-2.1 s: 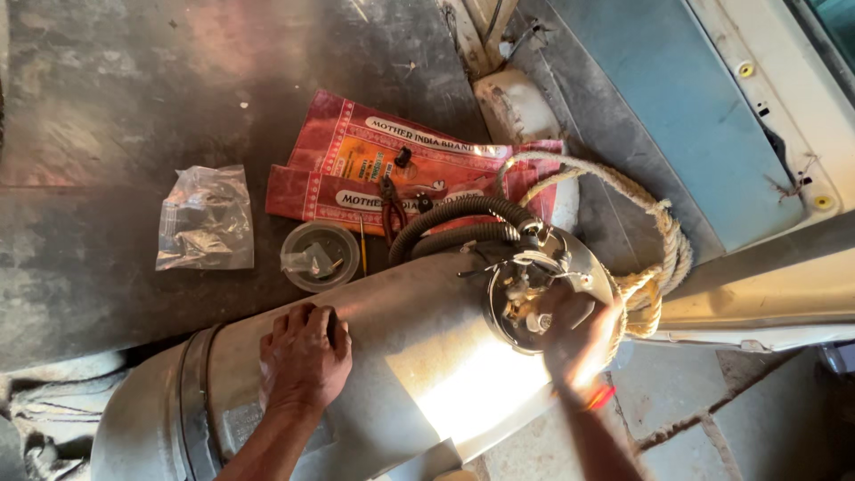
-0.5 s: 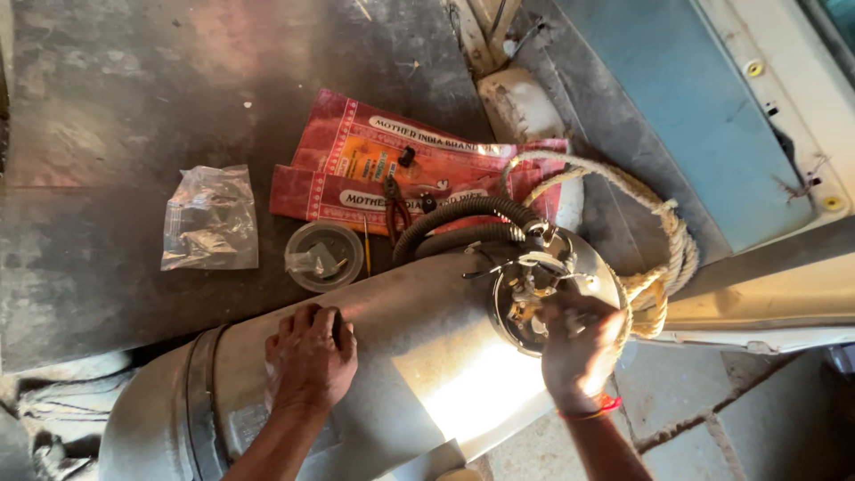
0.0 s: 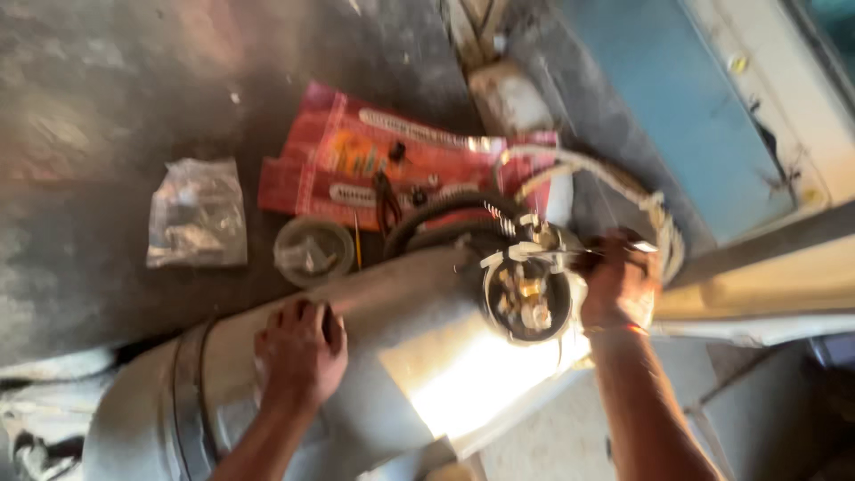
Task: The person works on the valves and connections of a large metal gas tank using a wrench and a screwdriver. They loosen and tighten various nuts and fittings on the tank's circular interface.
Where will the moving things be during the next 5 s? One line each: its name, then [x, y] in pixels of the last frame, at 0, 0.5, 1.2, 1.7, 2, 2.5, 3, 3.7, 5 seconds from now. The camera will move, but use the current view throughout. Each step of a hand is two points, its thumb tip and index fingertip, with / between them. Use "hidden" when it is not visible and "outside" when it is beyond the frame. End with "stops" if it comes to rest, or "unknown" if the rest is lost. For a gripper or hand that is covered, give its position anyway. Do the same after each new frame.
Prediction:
steel open-ended wrench: [594, 251] [534, 318] [540, 319] [582, 251] [553, 312] [615, 234] [533, 316] [540, 321] [596, 254]
right hand: [618, 230]/[622, 229] [513, 322]/[530, 319] [521, 316]/[536, 322] [584, 238]/[596, 233] [530, 304]/[550, 307] [635, 228]/[628, 228] [526, 315]/[536, 314] [525, 313]/[539, 312] [612, 248]/[600, 243]

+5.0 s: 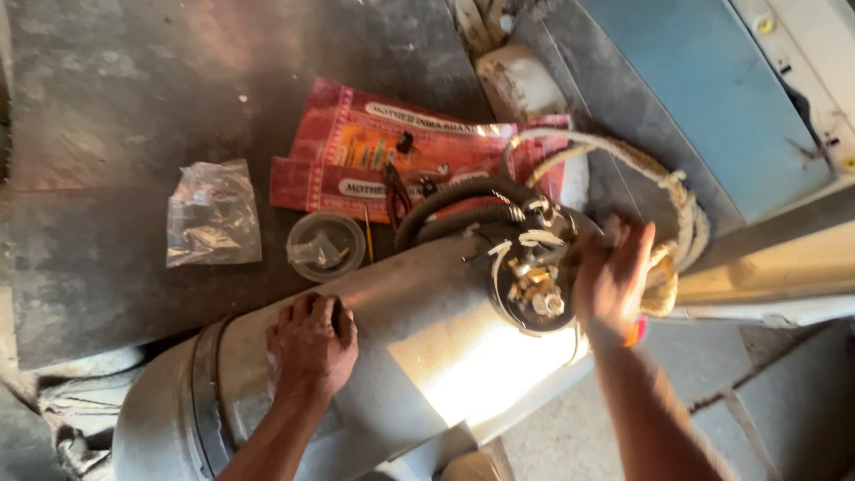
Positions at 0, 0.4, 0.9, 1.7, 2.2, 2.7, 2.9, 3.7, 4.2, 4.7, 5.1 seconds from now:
steel open-ended wrench: [594, 243] [594, 255] [517, 259] [519, 260] [525, 261] [620, 298] [576, 296] [571, 249] [520, 310] [561, 276] [502, 319]
left hand: [344, 317]/[332, 312] [342, 315]/[330, 311] [338, 319]/[327, 317] [341, 319]/[328, 319] [344, 321]/[329, 320] [380, 322]/[372, 292] [473, 305]/[487, 279] [501, 292]/[514, 257] [445, 336]/[440, 295] [446, 330]/[437, 293] [447, 329]/[437, 292]
right hand: [610, 236]/[598, 232] [597, 230]/[586, 239] [501, 276]/[520, 258] [505, 273]/[522, 257] [513, 278]/[522, 267] [645, 253]/[606, 277] [598, 271]/[580, 283] [595, 232]/[600, 226] [506, 323]/[518, 320] [578, 274]/[574, 264] [488, 323]/[497, 316]

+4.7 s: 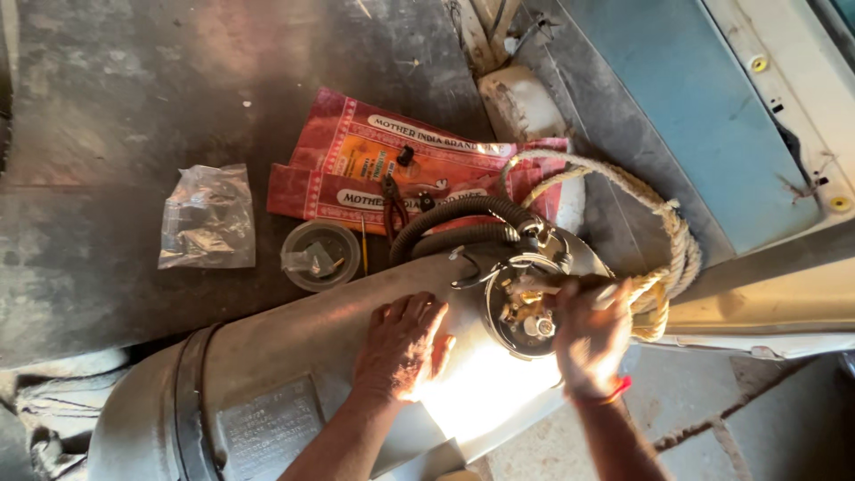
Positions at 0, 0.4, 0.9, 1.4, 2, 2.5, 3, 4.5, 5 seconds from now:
steel open-ended wrench: [566, 293] [505, 332] [588, 253] [533, 327] [576, 270] [533, 323] [536, 321] [525, 326] [595, 284]
right hand: [584, 292]/[581, 281] [491, 336]/[500, 329] [592, 236]/[576, 240] [519, 328]/[528, 333] [593, 265]/[579, 269] [531, 331]/[535, 312] [545, 306]/[537, 296] [516, 333]/[516, 317] [642, 290]/[601, 264]

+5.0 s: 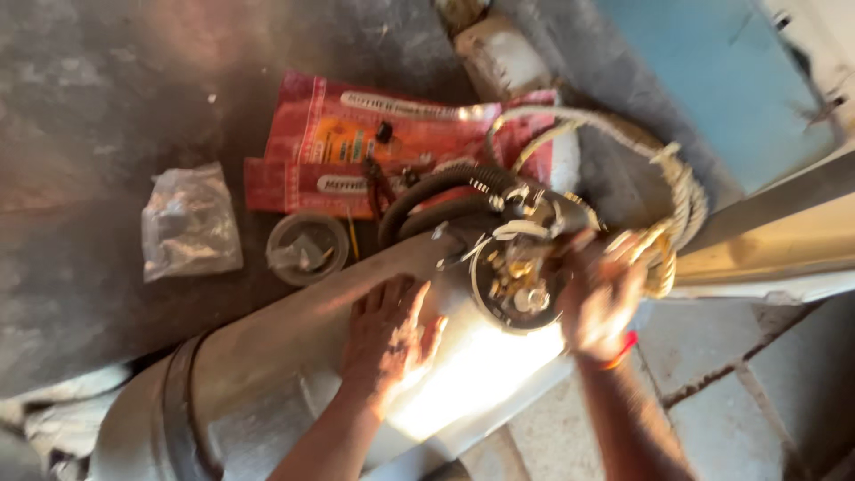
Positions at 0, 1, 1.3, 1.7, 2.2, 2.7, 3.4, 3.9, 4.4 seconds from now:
steel open-ended wrench: [588, 254] [540, 284] [509, 306] [592, 232] [566, 242] [617, 260] [602, 237] [659, 220] [604, 212]
large grey metal gas tank: [353, 353] [353, 353] [353, 353] [353, 353] [353, 353] [364, 365] [382, 352] [384, 343] [393, 342]
left hand: [442, 322]/[425, 285] [443, 323]/[426, 285] [443, 321]/[425, 283] [443, 321]/[425, 282] [445, 319]/[428, 282] [464, 280]/[460, 256] [479, 246]/[490, 249] [493, 257]/[508, 254] [493, 261]/[503, 256]
right hand: [638, 255]/[592, 231] [526, 283]/[525, 283] [499, 301]/[500, 305] [603, 223]/[585, 231] [548, 233]/[544, 232] [614, 248]/[600, 234] [581, 233]/[578, 218] [645, 212]/[646, 213] [597, 208]/[607, 206]

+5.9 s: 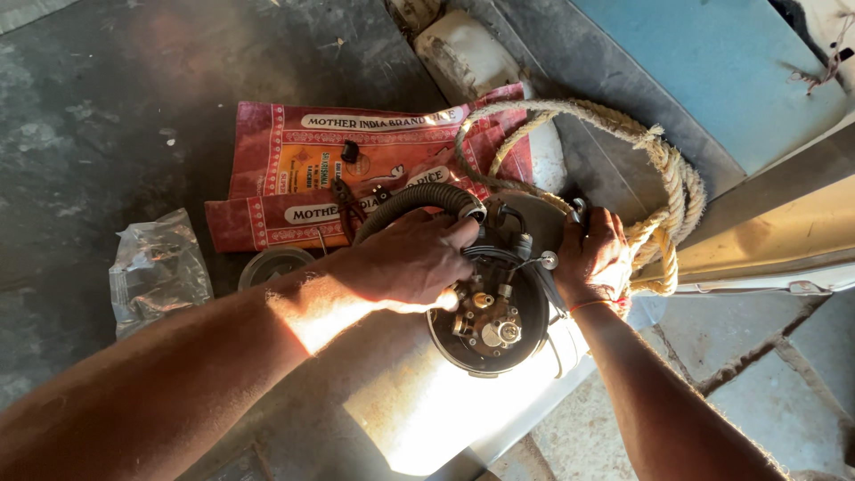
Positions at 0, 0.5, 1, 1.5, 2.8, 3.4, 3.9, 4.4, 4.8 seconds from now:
large grey metal gas tank: [334, 377] [337, 371] [343, 367] [337, 396] [362, 390] [345, 390] [345, 384] [351, 396] [342, 400]
left hand: [452, 301]/[451, 289] [456, 307]/[451, 290] [448, 299]/[448, 293] [442, 302]/[449, 290] [432, 263]/[430, 249] [451, 288]/[462, 264] [463, 287]/[469, 270] [442, 293]/[451, 289] [445, 292]/[448, 268]

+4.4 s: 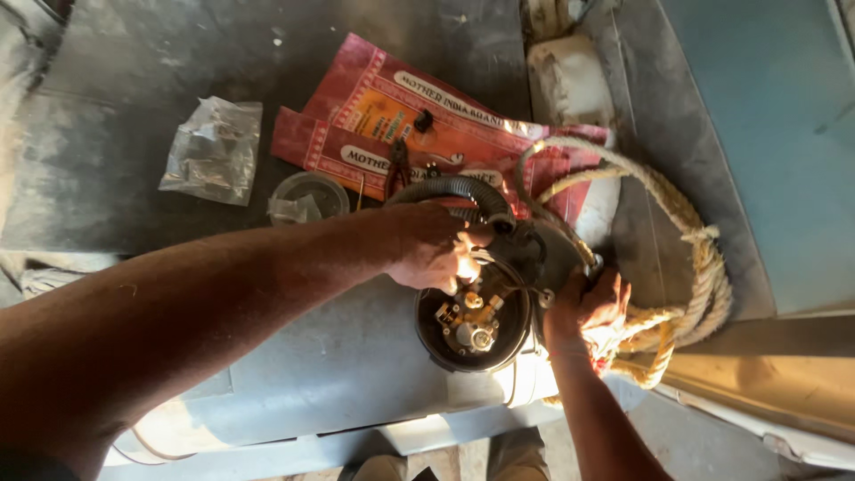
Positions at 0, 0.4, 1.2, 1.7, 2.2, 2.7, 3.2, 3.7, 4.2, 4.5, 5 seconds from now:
steel open-ended wrench: [592, 273] [584, 264] [586, 272] [587, 271] [587, 269] [443, 276] [446, 268] [448, 271] [440, 275] [442, 281] [456, 266]
large grey metal gas tank: [314, 337] [304, 337] [309, 341] [307, 334] [290, 352] [258, 363] stops
left hand: [430, 282]/[440, 282] [433, 282]/[446, 262] [443, 296]/[465, 273] [452, 296]/[465, 277] [381, 253]/[370, 228] [342, 299]/[329, 274] stops
right hand: [572, 265]/[585, 274] [569, 268]/[581, 275] [569, 269]/[581, 282] [571, 269]/[580, 283] [576, 263]/[587, 270] [434, 296]/[453, 271] [440, 288]/[453, 271] [439, 284]/[453, 256] [433, 284]/[444, 245] [439, 296]/[443, 252] [441, 282]/[470, 262]

